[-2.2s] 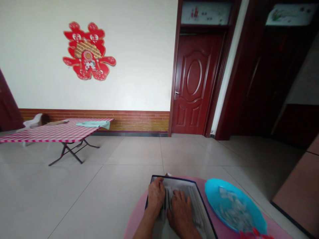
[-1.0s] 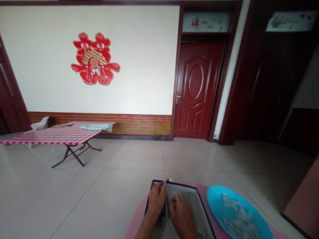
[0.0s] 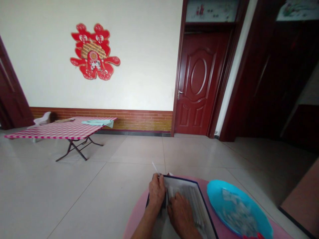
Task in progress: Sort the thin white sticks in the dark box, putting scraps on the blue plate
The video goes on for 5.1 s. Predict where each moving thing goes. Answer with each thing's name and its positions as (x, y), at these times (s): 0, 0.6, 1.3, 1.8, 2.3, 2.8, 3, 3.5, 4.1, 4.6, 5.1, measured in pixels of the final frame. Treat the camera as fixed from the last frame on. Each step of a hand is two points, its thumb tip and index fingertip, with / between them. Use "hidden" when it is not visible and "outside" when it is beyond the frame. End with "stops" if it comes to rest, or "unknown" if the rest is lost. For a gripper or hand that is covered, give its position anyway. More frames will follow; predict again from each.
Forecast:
thin translucent white sleeve: (158, 172) (159, 171) (156, 170) (160, 172) (171, 177) (175, 180) (176, 181) (178, 181) (181, 184) (167, 181) (164, 187)
thin dark stick: (168, 197) (168, 197) (167, 201) (175, 176) (181, 178) (179, 182) (177, 182) (178, 182) hidden hidden hidden
thin dark stick: hidden hidden hidden (171, 211) (171, 211) (171, 211) (171, 211) (171, 211) (171, 211) (171, 211) (167, 202)
left hand: (160, 175)/(163, 179) (163, 176)/(165, 179) (162, 174)/(163, 178) (168, 174)/(167, 179) (166, 173)/(166, 176) (168, 174)/(167, 176) (172, 176)/(172, 178) (175, 178)/(174, 188) (184, 190)/(185, 182) (171, 178)/(166, 168) (166, 177)/(163, 169)
right hand: (172, 204)/(170, 205) (176, 205)/(171, 209) (175, 205)/(171, 208) (178, 185)/(174, 183) (194, 181)/(188, 179) (191, 182)/(184, 182) (184, 183)/(179, 179) (190, 183)/(185, 181) (189, 183)/(187, 178) (182, 188)/(177, 185) (172, 204)/(169, 205)

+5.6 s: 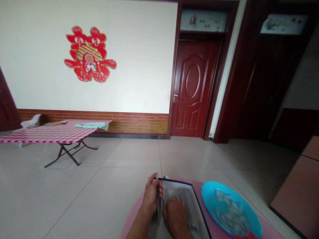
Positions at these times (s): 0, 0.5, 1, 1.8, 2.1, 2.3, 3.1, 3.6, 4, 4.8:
thin dark stick: (163, 202) (165, 201) (165, 203) (164, 203) (166, 196) (167, 192) (167, 186) hidden hidden hidden
left hand: (161, 180)/(157, 173) (161, 181)/(158, 173) (162, 182)/(160, 174) (165, 181)/(163, 175) (165, 181)/(164, 176) stops
right hand: (168, 205)/(167, 208) (169, 204)/(167, 203) (170, 205)/(167, 205) (168, 202)/(166, 204) (167, 196)/(165, 200) (169, 195)/(165, 197) (168, 197)/(162, 195) (169, 202)/(162, 200) (169, 204)/(161, 200) (167, 206)/(160, 198)

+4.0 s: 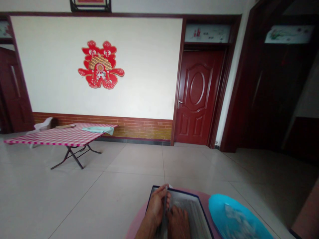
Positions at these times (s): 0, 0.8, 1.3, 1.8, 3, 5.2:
thin translucent white sleeve: (165, 202) (166, 202) (166, 203) (165, 202) (163, 207) (173, 191)
left hand: (169, 189)/(169, 186) (169, 188)/(169, 188) (169, 190)/(169, 186) (170, 191)/(170, 186) (170, 193)/(167, 187) (175, 194)/(177, 191)
right hand: (173, 217)/(164, 211) (172, 218)/(164, 209) (174, 219)/(166, 212) (172, 217)/(165, 212) (186, 215)/(181, 211) (181, 192)/(178, 189)

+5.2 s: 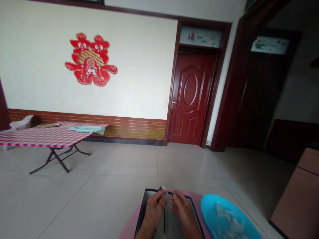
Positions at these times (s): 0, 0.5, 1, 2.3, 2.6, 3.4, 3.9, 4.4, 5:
thin translucent white sleeve: (165, 194) (168, 199) (162, 205) (158, 204) stops
left hand: (168, 196)/(170, 194) (168, 200)/(172, 196) (165, 201)/(170, 197) (168, 201)/(172, 202) (166, 201)/(170, 202) (167, 203)/(171, 205) stops
right hand: (174, 194)/(171, 191) (173, 197)/(169, 192) (171, 197)/(168, 194) (172, 195)/(169, 202) (173, 197)/(170, 204) (174, 197)/(170, 202) (174, 198)/(173, 207) stops

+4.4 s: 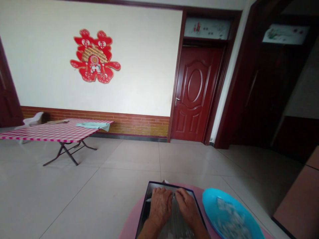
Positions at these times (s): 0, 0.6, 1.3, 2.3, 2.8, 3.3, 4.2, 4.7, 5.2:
thin translucent white sleeve: (161, 197) (161, 198) (160, 197) (162, 195) (164, 185) (162, 189) hidden hidden hidden
left hand: (169, 194)/(172, 196) (170, 195)/(173, 197) (170, 196)/(172, 199) (171, 195)/(175, 192) (164, 182)/(165, 188) (167, 187)/(162, 180) (169, 193)/(170, 184) (168, 194)/(171, 186) (171, 194)/(173, 188)
right hand: (177, 191)/(174, 196) (177, 191)/(174, 198) (175, 192)/(173, 198) (177, 191)/(176, 200) (174, 191)/(173, 202) (165, 221)/(161, 224) (230, 224)/(226, 226) (220, 222)/(219, 219) (204, 191)/(201, 192)

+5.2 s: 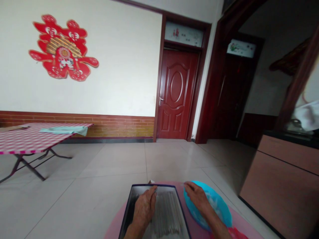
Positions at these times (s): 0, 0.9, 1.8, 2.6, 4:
small translucent plastic cap: (185, 185) (161, 187) (161, 188) (162, 186) (159, 186)
left hand: (154, 193)/(157, 187) (155, 194)/(158, 186) (156, 197)/(161, 189) (160, 192)/(161, 205) (158, 191)/(158, 205)
right hand: (185, 185)/(183, 186) (165, 185)/(163, 184) (165, 186)/(161, 183) (163, 183)/(158, 183) (159, 185)/(153, 190)

